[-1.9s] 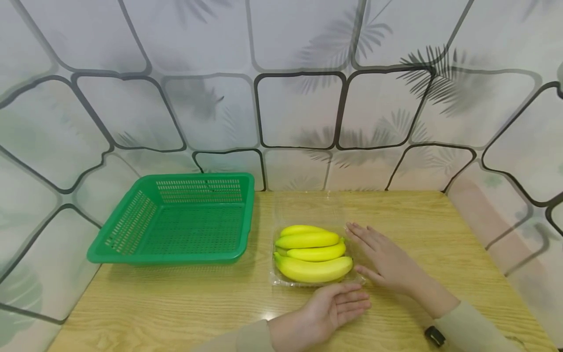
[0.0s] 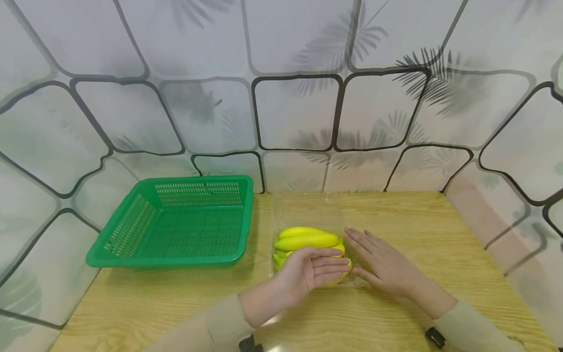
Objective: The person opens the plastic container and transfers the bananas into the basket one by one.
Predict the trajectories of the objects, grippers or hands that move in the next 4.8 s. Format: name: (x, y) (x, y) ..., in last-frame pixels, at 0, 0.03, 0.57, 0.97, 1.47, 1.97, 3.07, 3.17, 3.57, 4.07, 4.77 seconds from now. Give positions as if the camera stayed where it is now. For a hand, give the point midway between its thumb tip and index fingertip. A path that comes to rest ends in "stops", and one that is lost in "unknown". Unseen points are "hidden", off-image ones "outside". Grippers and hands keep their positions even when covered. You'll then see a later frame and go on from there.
small yellow banana: (307, 241) (307, 241) (307, 241) (307, 241) (307, 241) (307, 241) (306, 239) (306, 239) (307, 237) (308, 228) (306, 225)
left hand: (333, 250) (332, 248) (315, 232) (307, 223) (300, 219) (307, 227) (312, 240) (312, 240) (312, 239) (306, 229) (304, 225)

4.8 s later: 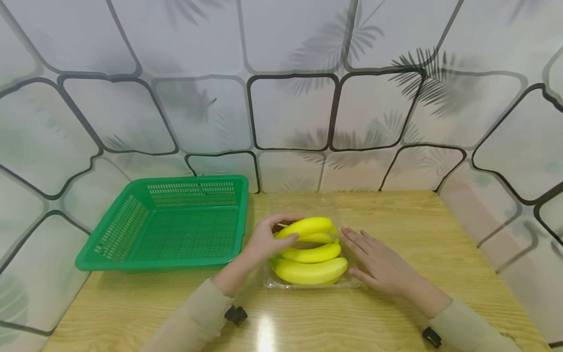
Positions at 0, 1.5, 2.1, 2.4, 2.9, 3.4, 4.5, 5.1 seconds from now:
small yellow banana: (304, 227) (234, 208) (208, 219) (207, 222) (207, 227) (213, 253) stops
left hand: (300, 226) (226, 208) (203, 217) (203, 221) (206, 224) (208, 228) (214, 221) (235, 224)

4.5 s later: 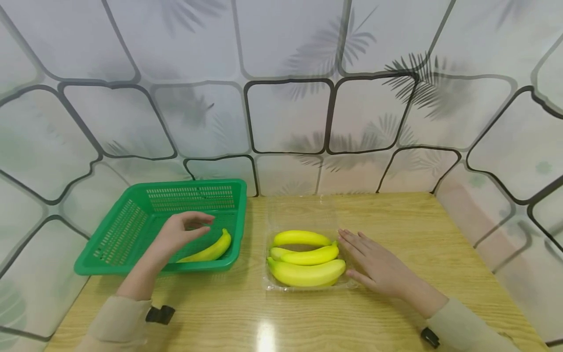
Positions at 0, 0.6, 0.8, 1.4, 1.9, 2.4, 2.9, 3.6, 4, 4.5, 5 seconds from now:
left hand: (213, 224) (233, 227) (239, 227) (266, 238) (282, 247) (295, 259) (301, 263) (301, 265) (299, 271) (297, 277) (298, 276)

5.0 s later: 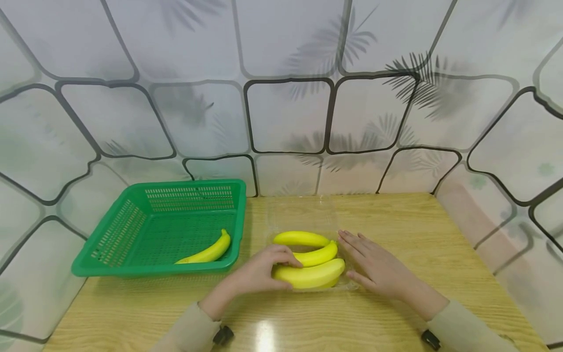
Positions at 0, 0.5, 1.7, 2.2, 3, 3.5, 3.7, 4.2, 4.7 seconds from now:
large pale yellow banana: (307, 277) (307, 277) (308, 279) (306, 278) (300, 264) (295, 258) (290, 253) (275, 241) (256, 232)
left hand: (298, 277) (298, 278) (299, 278) (296, 276) (290, 265) (286, 259) (280, 254) (264, 244) (246, 236)

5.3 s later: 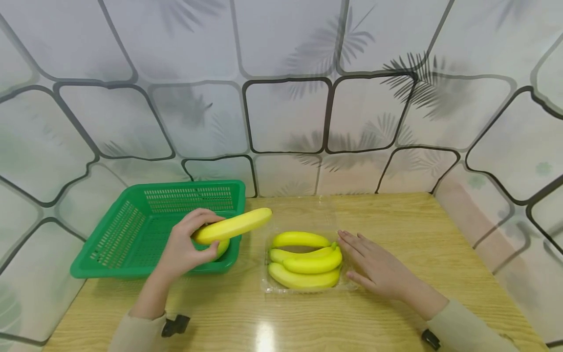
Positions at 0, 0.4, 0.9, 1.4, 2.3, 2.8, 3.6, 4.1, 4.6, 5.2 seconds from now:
large pale yellow banana: (231, 227) (206, 227) (186, 226) (184, 237) (189, 247) (184, 252) stops
left hand: (221, 232) (206, 232) (189, 233) (184, 237) (190, 243) (188, 239) (194, 234) (206, 230) (221, 229) (241, 228)

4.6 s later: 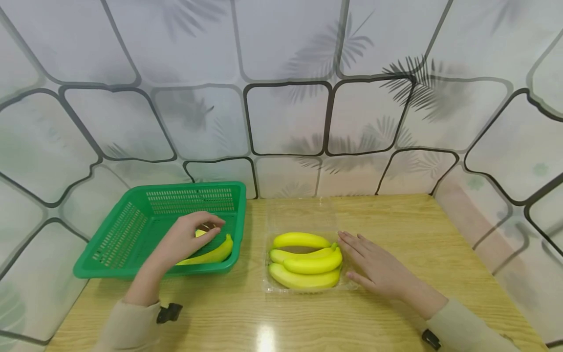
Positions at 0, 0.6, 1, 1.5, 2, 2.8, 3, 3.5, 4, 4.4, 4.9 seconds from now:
left hand: (222, 228) (242, 228) (258, 232) (276, 240) (292, 249) (308, 259) (311, 261) stops

